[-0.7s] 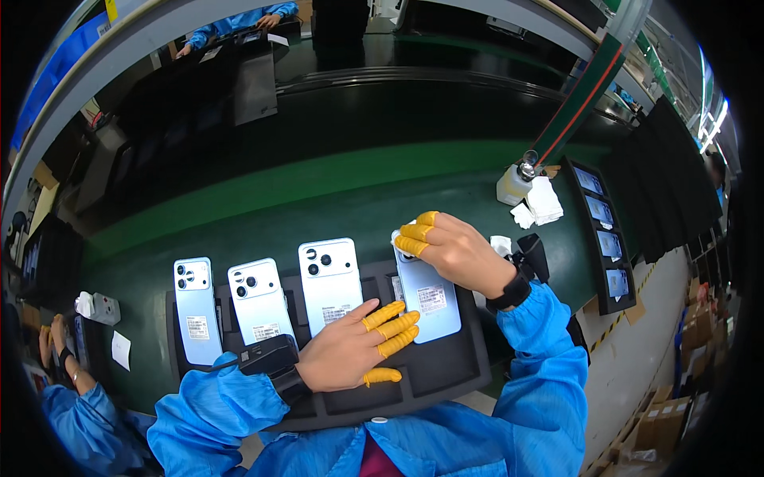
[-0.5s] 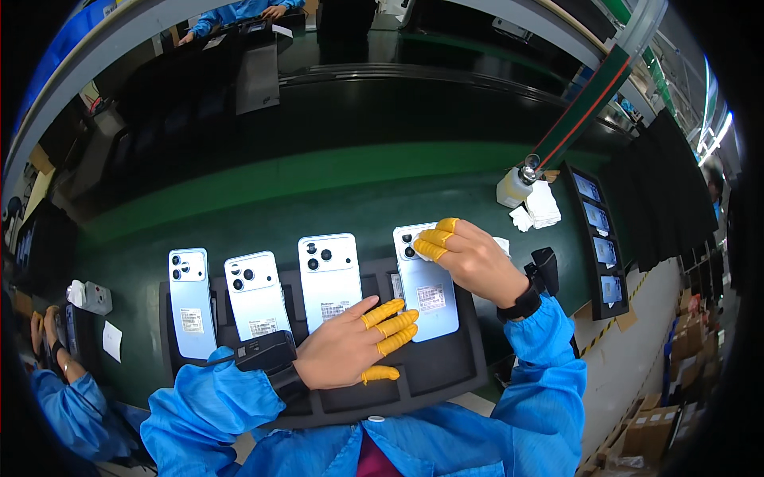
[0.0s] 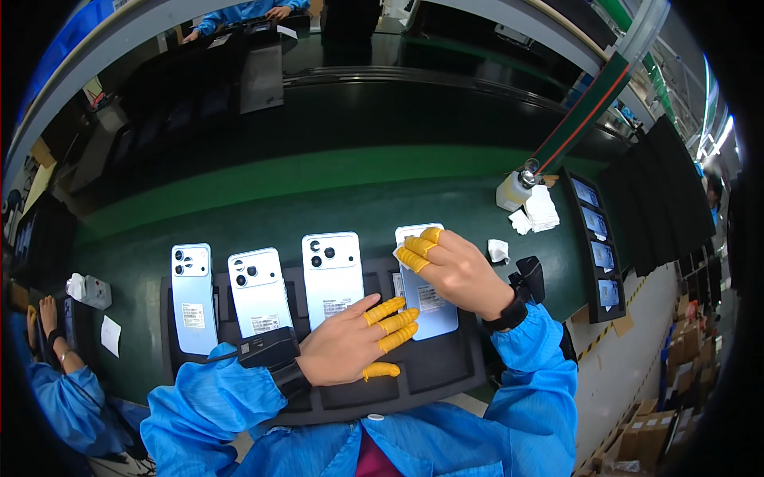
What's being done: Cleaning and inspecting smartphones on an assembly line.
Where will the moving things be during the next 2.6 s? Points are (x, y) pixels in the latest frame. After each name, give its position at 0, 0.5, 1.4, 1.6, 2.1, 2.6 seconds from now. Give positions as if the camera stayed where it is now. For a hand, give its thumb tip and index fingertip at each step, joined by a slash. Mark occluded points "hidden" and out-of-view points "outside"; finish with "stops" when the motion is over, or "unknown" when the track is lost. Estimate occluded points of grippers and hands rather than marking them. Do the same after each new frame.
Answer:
small white cleaning wipe: (400, 253) (399, 236) (317, 244) (343, 257) (352, 262) (244, 264)
right hand: (425, 270)/(415, 261) (424, 251)/(411, 239) (340, 260)/(331, 253) (365, 270)/(358, 265) (373, 287)/(360, 283) (267, 276)/(253, 269)

